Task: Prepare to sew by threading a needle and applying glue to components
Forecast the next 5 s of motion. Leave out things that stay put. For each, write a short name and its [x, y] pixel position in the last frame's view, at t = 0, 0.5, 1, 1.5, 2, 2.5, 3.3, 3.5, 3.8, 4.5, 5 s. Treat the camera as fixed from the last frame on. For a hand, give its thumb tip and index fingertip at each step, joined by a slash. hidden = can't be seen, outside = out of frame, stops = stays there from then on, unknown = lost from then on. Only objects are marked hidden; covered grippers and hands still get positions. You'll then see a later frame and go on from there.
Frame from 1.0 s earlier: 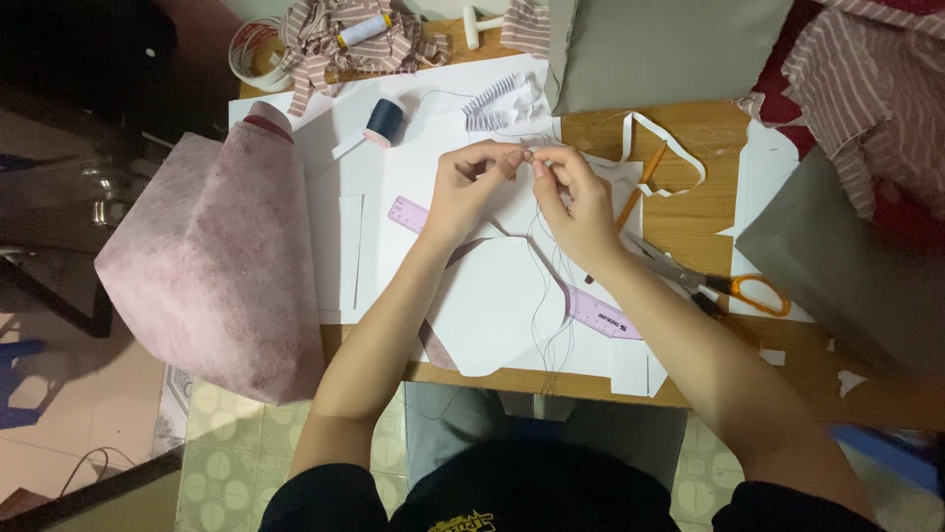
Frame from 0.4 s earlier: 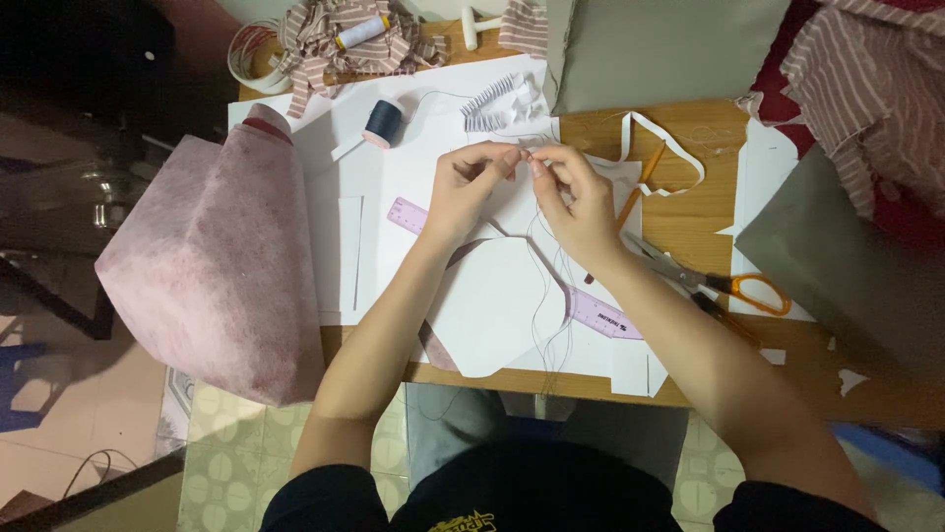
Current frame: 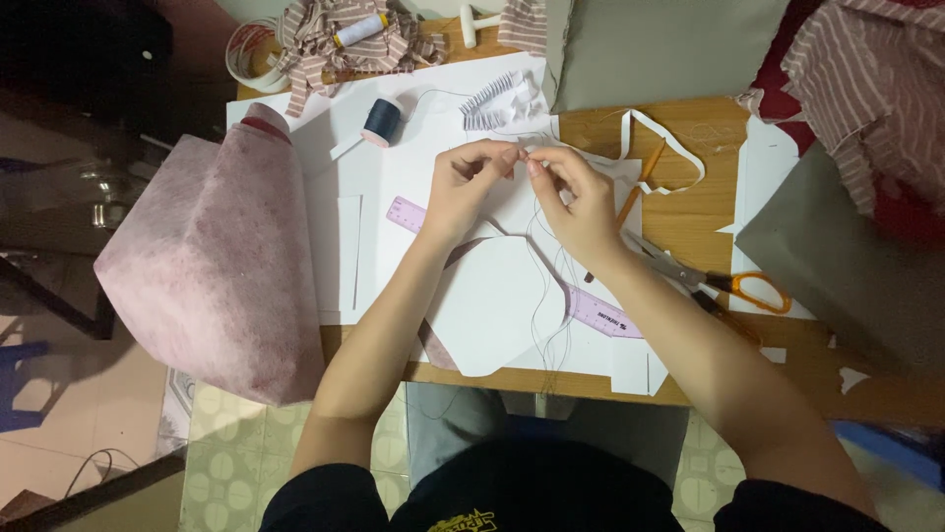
left hand: [518, 148]/[524, 149] [519, 153]/[522, 154] [517, 149]/[521, 153] [516, 151]/[521, 153] [518, 153]/[521, 151] [515, 146]/[522, 149] [516, 148]/[523, 150] [518, 150]/[525, 153] [516, 149]/[523, 152] [522, 154]/[528, 155] [499, 144]/[507, 143]
right hand: [533, 166]/[530, 159] [533, 166]/[528, 154] [535, 166]/[527, 153] [542, 165]/[531, 152] [535, 162]/[530, 151] [536, 159]/[529, 149] [535, 160]/[528, 152] [534, 160]/[528, 155] [536, 163]/[529, 155] [544, 162]/[540, 152] [560, 153]/[554, 144]

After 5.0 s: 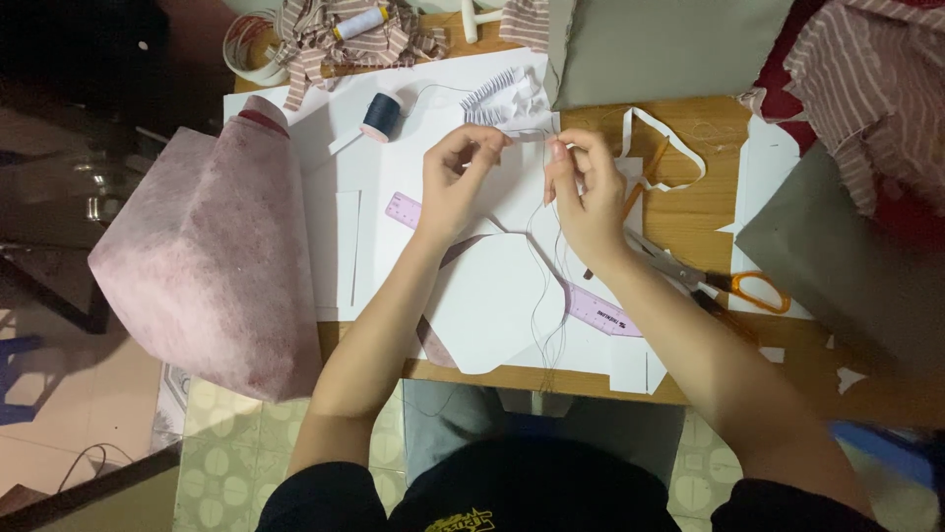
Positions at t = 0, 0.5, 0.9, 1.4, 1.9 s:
left hand: [499, 139]/[507, 138] [501, 138]/[507, 142] [514, 146]/[519, 152] [504, 136]/[516, 148] [343, 90]/[333, 132]
right hand: [561, 150]/[555, 140] [540, 154]/[546, 146] [540, 157]/[541, 149] [547, 152]/[549, 142] [561, 144]/[561, 143]

